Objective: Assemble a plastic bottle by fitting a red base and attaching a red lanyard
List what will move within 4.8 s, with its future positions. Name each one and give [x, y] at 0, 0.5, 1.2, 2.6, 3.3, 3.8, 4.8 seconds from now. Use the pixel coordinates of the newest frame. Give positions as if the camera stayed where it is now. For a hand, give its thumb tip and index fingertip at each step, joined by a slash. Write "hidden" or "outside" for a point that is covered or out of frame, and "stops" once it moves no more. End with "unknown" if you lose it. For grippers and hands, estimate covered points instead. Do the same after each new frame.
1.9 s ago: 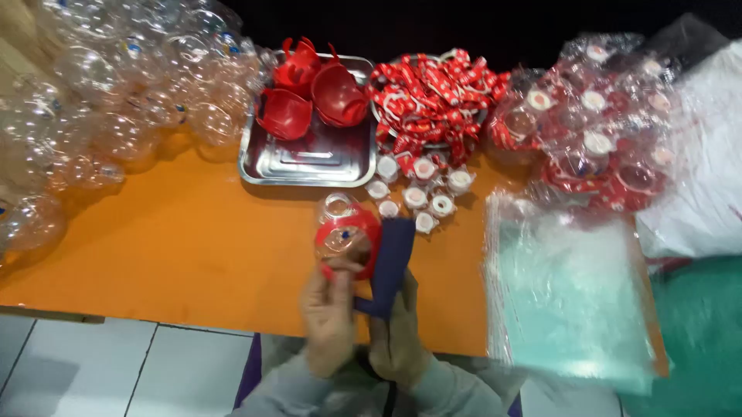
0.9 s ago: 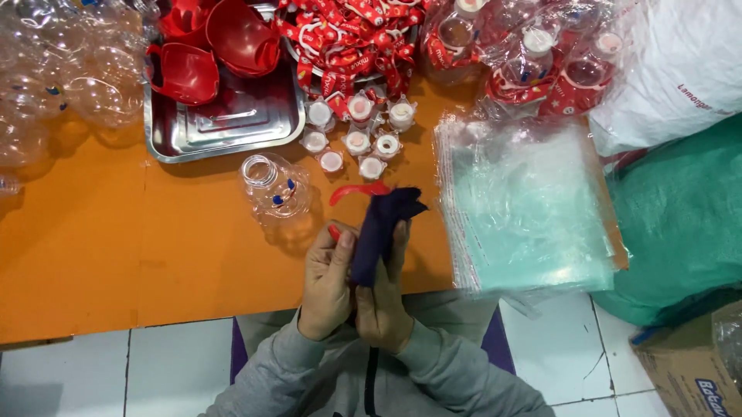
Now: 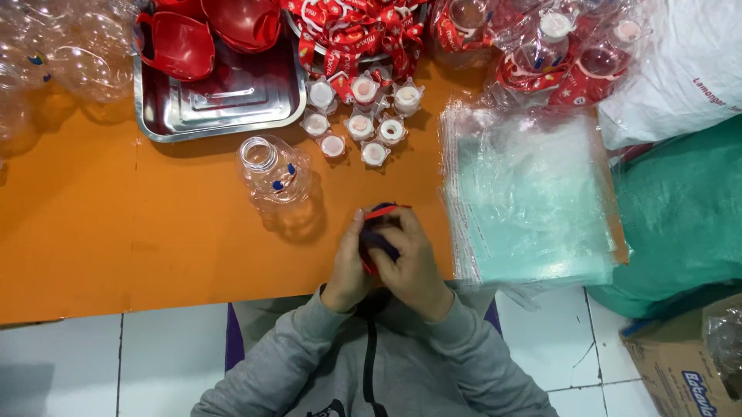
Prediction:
red plastic base: [373, 237] [363, 240] [370, 226] [388, 236] [387, 235] [384, 240] [379, 250]
navy blue cloth: [378, 235] [372, 218] [368, 220] [369, 228] [369, 224] [372, 226] [392, 216]
left hand: [360, 212]/[388, 202] [347, 213]/[370, 210] [351, 210]/[382, 207] [346, 215]/[397, 218] [347, 214]/[393, 215] [354, 233]/[383, 217] [351, 216]/[383, 216]
right hand: [368, 239]/[364, 234] [372, 227]/[366, 209] [364, 228]/[365, 226] [352, 294]/[344, 249] [345, 302]/[352, 259] [364, 253]/[359, 247] [392, 216]/[401, 202]

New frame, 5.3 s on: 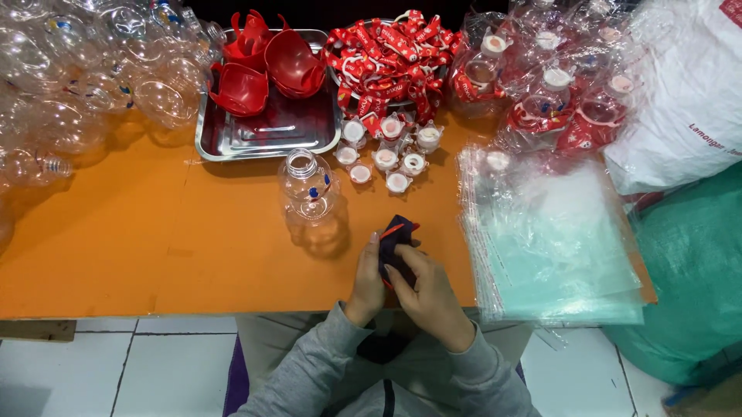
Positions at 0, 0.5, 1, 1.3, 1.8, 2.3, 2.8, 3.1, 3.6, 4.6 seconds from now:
red plastic base: [393, 246] [396, 252] [395, 243] [396, 237] [389, 243] [376, 220] [383, 214] [398, 248] [393, 240] [384, 227]
navy blue cloth: [397, 246] [401, 242] [388, 250] [394, 243] [417, 246] [400, 238] [398, 239] [413, 201] [396, 243] [406, 239]
left hand: [373, 232]/[407, 238] [378, 234]/[407, 230] [369, 236]/[404, 230] [372, 236]/[414, 242] [375, 233]/[386, 233] [380, 232]/[397, 235] [375, 239]/[385, 252] [390, 240]/[391, 268] [409, 267]/[413, 270] [395, 253]/[402, 259]
right hand: [385, 266]/[382, 261] [401, 267]/[399, 257] [390, 273]/[397, 275] [385, 259]/[386, 265] [407, 267]/[407, 257] [377, 282]/[384, 241] [369, 288]/[387, 238] [419, 230]/[415, 207] [395, 277]/[385, 239] [396, 274]/[409, 232]

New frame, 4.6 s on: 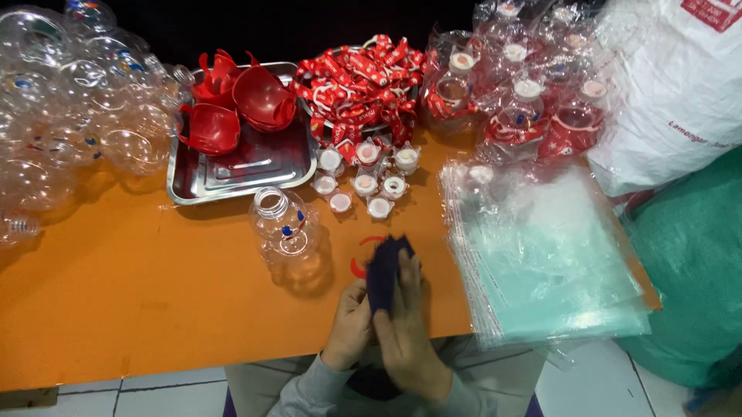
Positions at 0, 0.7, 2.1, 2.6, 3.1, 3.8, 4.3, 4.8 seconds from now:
red plastic base: [365, 258] [381, 277] [363, 273] [382, 260] [384, 262] [384, 288] [349, 293] [381, 269]
navy blue cloth: [387, 272] [405, 248] [363, 307] [364, 276] [363, 275] [358, 268] [382, 273] [365, 291]
left hand: [379, 285]/[388, 291] [375, 285]/[390, 286] [344, 271]/[380, 256] [333, 268]/[385, 256] [333, 267]/[391, 263] [324, 293]/[361, 264] [338, 264]/[362, 251] [342, 267]/[384, 262]
right hand: [380, 311]/[389, 264] [405, 275]/[410, 260] [371, 321]/[350, 302] [359, 317]/[342, 309] [347, 325]/[336, 312] [329, 313]/[321, 277] [345, 340]/[368, 273] [353, 344]/[331, 315]

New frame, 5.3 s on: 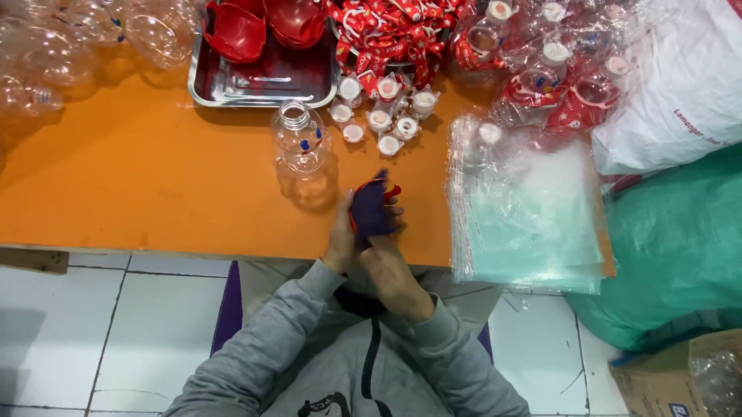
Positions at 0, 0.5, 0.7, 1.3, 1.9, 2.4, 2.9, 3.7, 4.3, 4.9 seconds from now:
red plastic base: [386, 198] [386, 203] [384, 204] [391, 209] [396, 176] [365, 164] [360, 192] [385, 167] [391, 212] [391, 208]
navy blue cloth: [371, 210] [368, 202] [359, 199] [370, 184] [441, 172] [389, 166] [388, 164] [388, 183] [402, 185] [432, 186]
left hand: [349, 190]/[388, 188] [351, 195]/[387, 191] [348, 196]/[383, 190] [360, 223]/[351, 202] [380, 191]/[388, 188] [380, 190]/[386, 194] [372, 194]/[369, 175] [373, 199]/[359, 168] [373, 197]/[368, 170] [408, 233]/[387, 188]
right hand: [346, 258]/[343, 228] [354, 249]/[344, 256] [333, 252]/[337, 234] [345, 232]/[347, 202] [423, 183]/[417, 167] [378, 203]/[372, 173] [367, 195]/[368, 179] [380, 219]/[378, 190] [411, 188]/[398, 192] [459, 181]/[440, 178]

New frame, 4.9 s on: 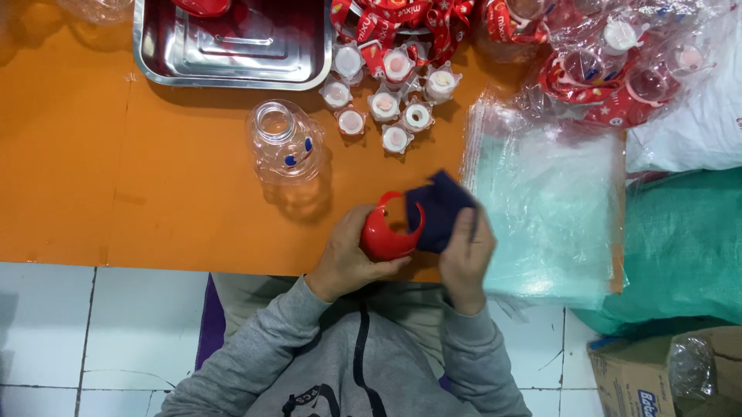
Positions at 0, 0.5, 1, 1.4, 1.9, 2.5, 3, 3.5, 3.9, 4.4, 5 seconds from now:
red plastic base: [388, 232] [382, 250] [395, 249] [389, 249] [362, 218] [362, 208] [361, 217] [358, 210] [354, 215] [361, 205] [361, 216]
navy blue cloth: [438, 213] [376, 210] [409, 225] [409, 225] [440, 202] [367, 226] [375, 197] [369, 208] [360, 203] [355, 210] [373, 208]
left hand: [407, 263]/[385, 207] [396, 270]/[389, 228] [406, 275]/[392, 228] [409, 278]/[391, 223] [353, 231]/[370, 188] [339, 210]/[376, 197] [349, 209]/[375, 190] [340, 204]/[376, 190] [339, 208]/[377, 191] [336, 206]/[373, 195] [351, 215]/[377, 192]
right hand: [471, 212]/[449, 202] [385, 226]/[385, 207] [421, 192]/[413, 241] [430, 190]/[416, 237] [475, 184]/[436, 209] [378, 247]/[371, 251] [360, 210]/[366, 207] [367, 223]/[372, 208] [367, 226]/[340, 197] [349, 233]/[337, 226] [370, 210]/[370, 205]

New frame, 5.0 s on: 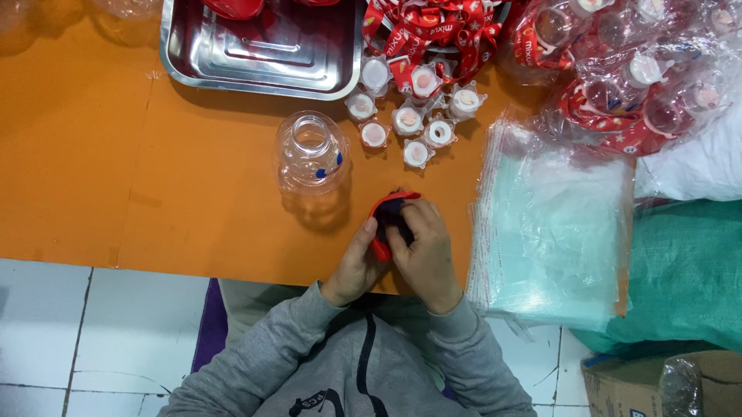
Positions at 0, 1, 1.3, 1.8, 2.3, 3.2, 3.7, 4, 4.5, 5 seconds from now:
red plastic base: [381, 226] [383, 215] [379, 218] [376, 213] [384, 215] [388, 226] [384, 220] [403, 215] [407, 230] [400, 240]
navy blue cloth: [394, 219] [387, 210] [391, 215] [382, 221] [394, 226] [456, 181] stops
left hand: [372, 225]/[398, 204] [363, 216]/[408, 208] [365, 218]/[407, 207] [358, 215]/[399, 207] [366, 216]/[402, 208] [382, 236]/[403, 210] [362, 229]/[380, 200] [389, 238]/[379, 207] [381, 260]/[386, 240] [363, 164]/[281, 116]
right hand: [391, 221]/[391, 215] [369, 254]/[370, 233] [392, 256]/[376, 255] [377, 247]/[372, 244] [389, 244]/[383, 209] [453, 205]/[493, 173] [406, 245]/[398, 219] [434, 232]/[433, 202] [380, 256]/[435, 193] [369, 266]/[414, 211]

